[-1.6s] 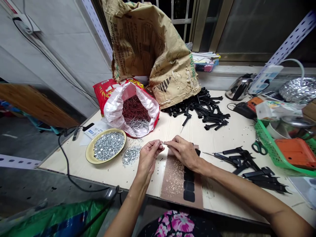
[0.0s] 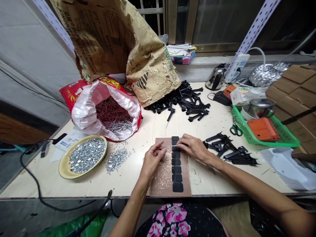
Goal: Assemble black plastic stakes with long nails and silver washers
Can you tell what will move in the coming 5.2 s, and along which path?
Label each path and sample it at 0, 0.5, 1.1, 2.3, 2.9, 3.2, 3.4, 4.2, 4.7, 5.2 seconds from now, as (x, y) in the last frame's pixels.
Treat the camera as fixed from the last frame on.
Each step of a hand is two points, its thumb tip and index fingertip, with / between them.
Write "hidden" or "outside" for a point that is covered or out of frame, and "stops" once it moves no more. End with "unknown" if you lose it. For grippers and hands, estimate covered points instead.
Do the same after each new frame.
black plastic stake with nail: (190, 147) (199, 155) (200, 154) hidden hidden hidden hidden hidden hidden hidden
black plastic stake with nail: (171, 115) (171, 115) (171, 115) (171, 115) (180, 115) (183, 145) (181, 146) (185, 147) stops
left hand: (165, 149)/(163, 143) (162, 148)/(158, 142) (162, 147)/(157, 141) (139, 151)/(140, 147) (135, 149)/(135, 150) (151, 144)/(150, 144) (156, 144)/(154, 143) (158, 144)/(157, 143) stops
right hand: (178, 145)/(177, 145) (184, 156)/(183, 160) (184, 160)/(186, 163) (167, 123)/(167, 125) (171, 115)/(168, 115) (166, 143)/(161, 141) (163, 146)/(158, 144) (166, 146)/(167, 146) stops

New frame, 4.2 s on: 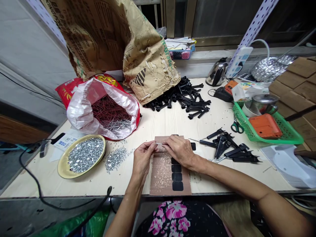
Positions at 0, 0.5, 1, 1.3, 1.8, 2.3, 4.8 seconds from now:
black plastic stake with nail: (185, 146) (185, 146) (186, 146) (178, 146) (190, 146) (190, 149) (211, 156)
left hand: (156, 144)/(155, 142) (157, 144)/(156, 143) (158, 144)/(157, 144) (159, 144)/(158, 143) (162, 145)/(161, 145) (162, 144)/(162, 145) (158, 143)/(158, 139)
right hand: (165, 145)/(166, 145) (166, 145)/(165, 146) (166, 146)/(165, 147) (161, 146)/(164, 150) (168, 145)/(169, 148) (168, 146)/(167, 147) (181, 151)/(181, 155)

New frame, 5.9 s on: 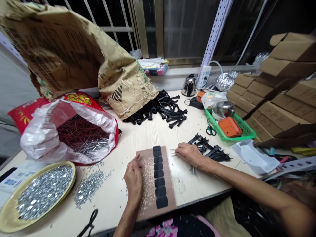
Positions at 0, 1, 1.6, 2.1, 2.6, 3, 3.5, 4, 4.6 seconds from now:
bunch of black plastic stakes: hidden hidden (141, 140) (142, 140) (151, 138) (145, 138) (133, 142) (115, 157) (77, 185)
left hand: (136, 160)/(141, 158) (153, 141)/(155, 141) (149, 132)/(149, 133) (147, 134)/(148, 130) (153, 133)/(155, 132) (151, 134)/(150, 129) (141, 139)/(140, 134) (123, 151)/(123, 146) (92, 177)/(93, 175)
right hand: (177, 155)/(179, 157) (169, 125)/(168, 125) (167, 121)/(166, 122) (172, 115)/(169, 115) (161, 133)/(156, 131) (179, 117)/(180, 111) (175, 119)/(176, 118) (131, 161)/(120, 150) (91, 148)/(91, 148)

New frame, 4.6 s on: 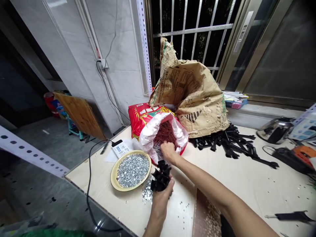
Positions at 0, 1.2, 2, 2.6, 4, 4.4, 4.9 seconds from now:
bunch of black plastic stakes: (161, 176) (173, 178) (161, 179) (169, 179) (171, 172) (173, 170) (170, 171)
long silver nail: hidden hidden hidden hidden (178, 157) (186, 161) hidden
left hand: (174, 178)/(170, 175) (182, 182)/(176, 174) (172, 184)/(168, 177) (177, 186)/(171, 177) (174, 180)/(170, 167) (180, 178)/(174, 167) (178, 177)/(172, 167)
right hand: (165, 148)/(164, 148) (181, 172)/(177, 165) (181, 149)/(181, 149) (172, 164)/(169, 155) (180, 147)/(179, 150) (187, 149)/(187, 147) (180, 148)/(177, 148)

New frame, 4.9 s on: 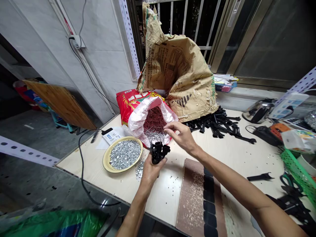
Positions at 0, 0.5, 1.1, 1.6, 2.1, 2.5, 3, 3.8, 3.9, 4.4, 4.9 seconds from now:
bunch of black plastic stakes: (159, 153) (149, 154) (151, 150) (157, 146) (168, 136) (169, 136) (168, 136) (187, 138) (192, 142) (204, 144) (200, 143)
black plastic stake with nail: hidden hidden hidden hidden hidden hidden hidden hidden hidden (221, 159) (224, 188)
left hand: (166, 158)/(160, 149) (158, 157)/(153, 151) (160, 154)/(155, 148) (170, 153)/(168, 145) (177, 137)/(170, 136) (173, 132)/(170, 136) (179, 136)/(176, 132) (187, 144)/(191, 138) (191, 146)/(194, 141) (215, 154)/(230, 143) (214, 177)/(231, 167)
right hand: (165, 131)/(163, 131) (160, 135)/(160, 135) (172, 131)/(167, 132) (174, 139)/(170, 126) (177, 140)/(175, 132) (174, 143)/(173, 135) (174, 142)/(175, 129) (211, 141)/(210, 130) (218, 141)/(216, 133) (219, 144)/(213, 145) (216, 152)/(211, 153)

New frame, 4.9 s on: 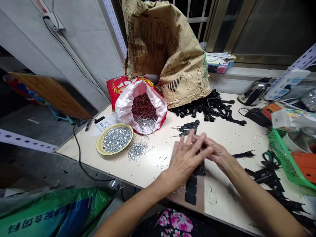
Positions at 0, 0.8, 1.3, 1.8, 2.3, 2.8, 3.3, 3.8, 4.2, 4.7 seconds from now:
black plastic stake with nail: (201, 165) (184, 147) (198, 151) (202, 154) (201, 157) (220, 153) (224, 155) (223, 153) (219, 171) (222, 169)
left hand: (193, 155)/(208, 147) (160, 143)/(161, 144) (170, 143)/(170, 143) (172, 143)/(172, 142) (175, 144)/(175, 144) (182, 151)/(183, 146) stops
right hand: (197, 134)/(193, 136) (176, 145)/(172, 143) (177, 145)/(176, 144) (180, 146)/(179, 145) (181, 147)/(179, 147) (204, 146)/(203, 147) (205, 163)/(204, 167) (202, 159)/(201, 163) (201, 172)/(202, 176) (202, 168)/(203, 171)

